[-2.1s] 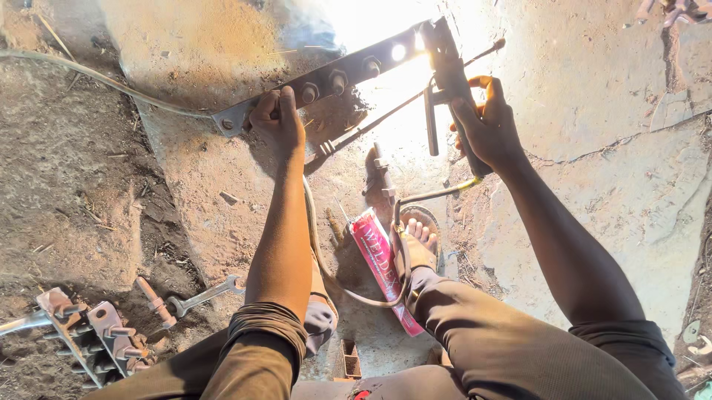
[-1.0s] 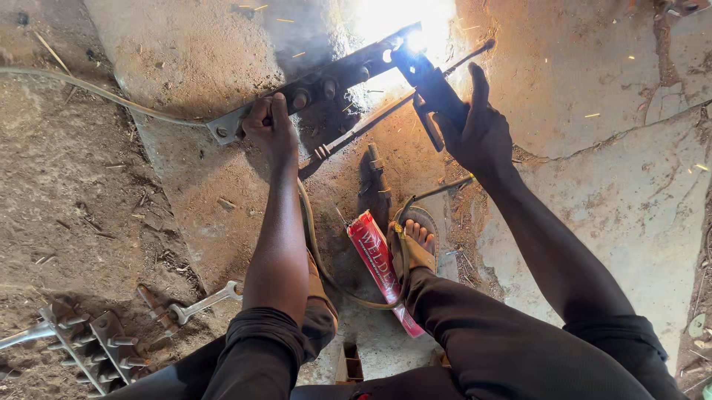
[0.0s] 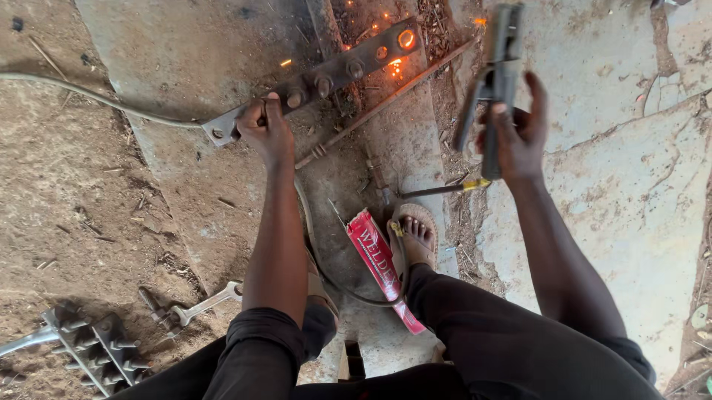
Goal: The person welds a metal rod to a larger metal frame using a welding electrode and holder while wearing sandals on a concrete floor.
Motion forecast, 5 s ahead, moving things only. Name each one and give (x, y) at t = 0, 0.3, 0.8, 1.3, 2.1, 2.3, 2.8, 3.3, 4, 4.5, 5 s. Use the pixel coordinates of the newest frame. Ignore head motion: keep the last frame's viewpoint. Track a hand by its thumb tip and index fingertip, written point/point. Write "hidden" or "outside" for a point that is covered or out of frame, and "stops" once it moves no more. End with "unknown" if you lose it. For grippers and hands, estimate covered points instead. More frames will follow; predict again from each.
welding electrode holder with cable: (498, 87) (561, 145) (539, 174) stops
short rusty metal pin with collars: (379, 178) (379, 178) (380, 177) (403, 139) (401, 50) (393, 54) (391, 56) (393, 62) (389, 64) (398, 53) (398, 49)
left hand: (271, 94)/(273, 122) (277, 100)/(278, 112) (269, 102)/(271, 125) (267, 103)/(265, 117) (273, 98)/(277, 116) (276, 99)/(280, 119) (278, 94)/(280, 118) (283, 96)/(286, 115) (280, 98)/(283, 119) (274, 92)/(279, 109) (273, 86)/(279, 94)
right hand: (501, 108)/(530, 77) (549, 158)/(599, 145) (390, 197)/(395, 191) (407, 150)/(402, 146) (424, 72)/(422, 60) (418, 64)/(425, 57) (426, 72)/(428, 64) (414, 59)/(435, 64) (409, 59)/(430, 71) (419, 51)/(446, 58) (395, 61)/(420, 58)

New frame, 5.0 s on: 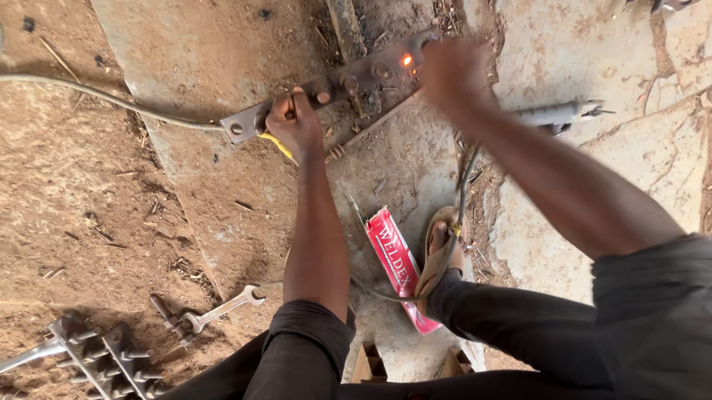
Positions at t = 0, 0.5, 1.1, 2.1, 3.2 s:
left hand: (295, 93)/(302, 100) (291, 96)/(297, 112) (290, 93)/(294, 116) (292, 88)/(294, 106) (298, 75)/(295, 94)
right hand: (422, 64)/(447, 60) (439, 44)/(464, 45) (438, 47)/(452, 43) (437, 51)/(456, 44) (416, 34)/(421, 14)

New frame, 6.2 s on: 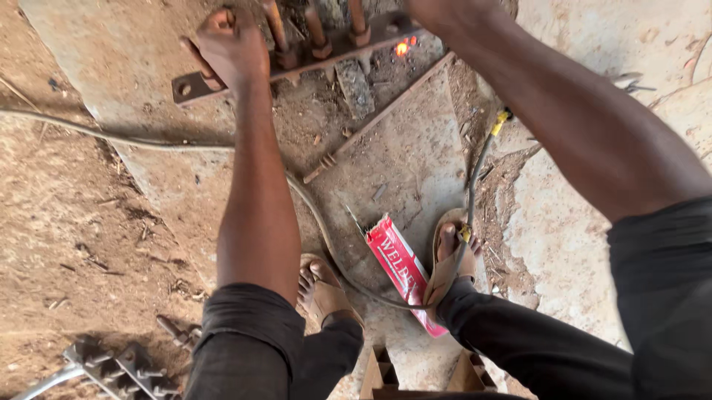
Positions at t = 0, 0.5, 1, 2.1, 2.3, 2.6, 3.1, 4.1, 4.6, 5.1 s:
flat steel bar with pegs and holes: (303, 60) (307, 62) (307, 69) (308, 72) (310, 75) (308, 79) (315, 83) (308, 73) (299, 76) (299, 73)
welding electrode holder with cable: (617, 87) (617, 87) (617, 87) (617, 87) (617, 87) (617, 87) (617, 87) (594, 115) (600, 79) (548, 117)
short rusty metal pin with collars: hidden outside (429, 2) (438, 7) (441, 9) (440, 8) (420, 94) (399, 186) stops
left hand: (240, 13)/(243, 30) (237, 18)/(242, 35) (239, 31)/(244, 48) (244, 45)/(252, 66) (248, 62)/(254, 83) (252, 70)/(258, 93) (259, 82)/(263, 110) (257, 78)/(246, 90) (250, 76)/(235, 82) (245, 75)/(244, 94)

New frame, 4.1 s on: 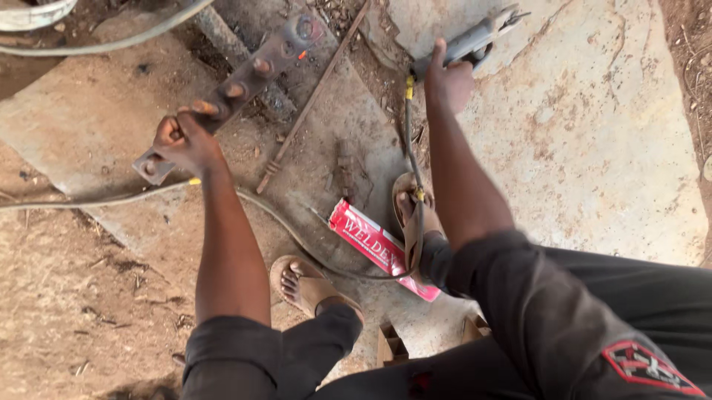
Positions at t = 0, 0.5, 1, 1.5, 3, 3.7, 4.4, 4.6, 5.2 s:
welding electrode holder with cable: (467, 44) (459, 13) (384, 52) (321, 56) (317, 62) (316, 62) (313, 58) stops
left hand: (184, 115)/(179, 129) (177, 115)/(167, 125) (175, 117)/(178, 133) (182, 122)/(186, 139) (188, 123)/(195, 137) (188, 121)/(195, 137) (183, 117)/(189, 138) stops
right hand: (433, 46)/(445, 73) outside/(456, 8) (419, 74)/(428, 53) (346, 84)/(344, 92) (341, 82)/(341, 91) (342, 79)/(341, 85) stops

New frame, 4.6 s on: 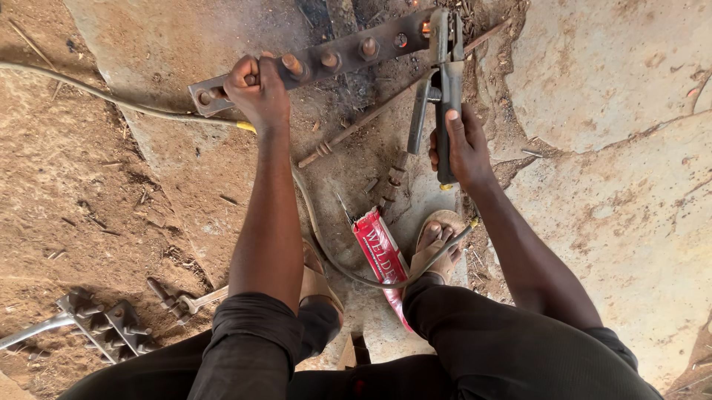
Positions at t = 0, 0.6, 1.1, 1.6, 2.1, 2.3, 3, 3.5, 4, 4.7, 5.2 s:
flat steel bar with pegs and holes: (317, 62) (315, 60) (315, 59) (314, 58) (312, 48) (317, 41) (305, 30) (307, 49) (305, 53) (310, 52) (324, 38)
welding electrode holder with cable: (448, 89) (449, 89) (451, 90) (450, 88) (452, 80) (453, 74) (447, 58) (448, 76) (443, 80) (528, 75) (627, 153)
left hand: (260, 59)/(258, 86) (260, 54)/(259, 85) (260, 50)/(257, 84) (259, 51)/(253, 84) (263, 51)/(258, 67) (266, 58)/(262, 74) (259, 46)/(257, 62) (254, 45)/(252, 58) (251, 40)/(249, 53) (254, 40)/(250, 52) (260, 13)/(254, 44)
right hand: (452, 111)/(443, 118) (454, 112)/(444, 117) (456, 110)/(447, 114) (453, 106)/(444, 112) (458, 109)/(448, 109) (461, 95)/(453, 105) (458, 81)/(445, 92) (457, 93)/(445, 102) (452, 99)/(442, 106) (498, 130)/(519, 99) (576, 194)/(634, 174)

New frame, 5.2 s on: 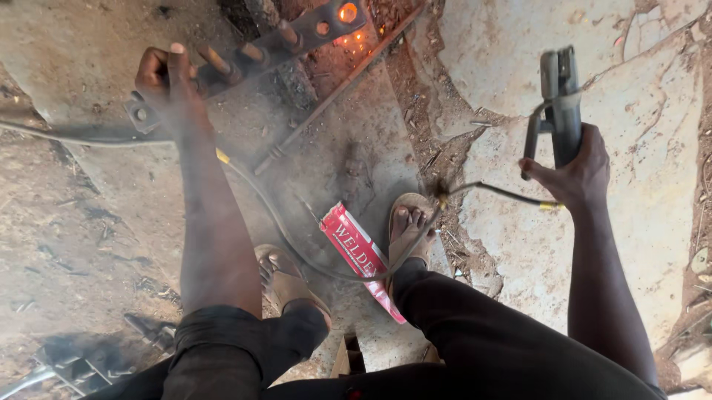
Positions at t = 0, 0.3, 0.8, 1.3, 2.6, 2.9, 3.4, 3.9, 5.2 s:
flat steel bar with pegs and holes: (249, 60) (250, 56) (264, 69) (264, 69) (264, 69) (264, 69) (264, 69) (264, 69) (260, 74)
welding electrode holder with cable: (561, 117) (558, 134) (535, 118) (546, 119) (574, 168) (565, 158) (560, 154) (535, 144) (476, 246)
thin welding electrode: (311, 211) (311, 211) (311, 211) (326, 219) (331, 148) (389, 175) (406, 126) (402, 151) hidden
left hand: (179, 47)/(180, 77) (174, 17)/(174, 43) (235, 109)/(208, 104) (337, 214)/(332, 214) (327, 146)/(333, 143) (443, 162)/(447, 151) (449, 131)/(454, 122) (435, 159)/(442, 146) (213, 110)/(201, 101)
right hand: (525, 164)/(572, 135) (548, 156)/(570, 132) (527, 143)/(540, 127) (535, 143)/(553, 135) (566, 209)/(548, 175) (554, 201)/(537, 174) (537, 190)/(542, 170) (524, 180)/(534, 160) (419, 266)/(467, 236)

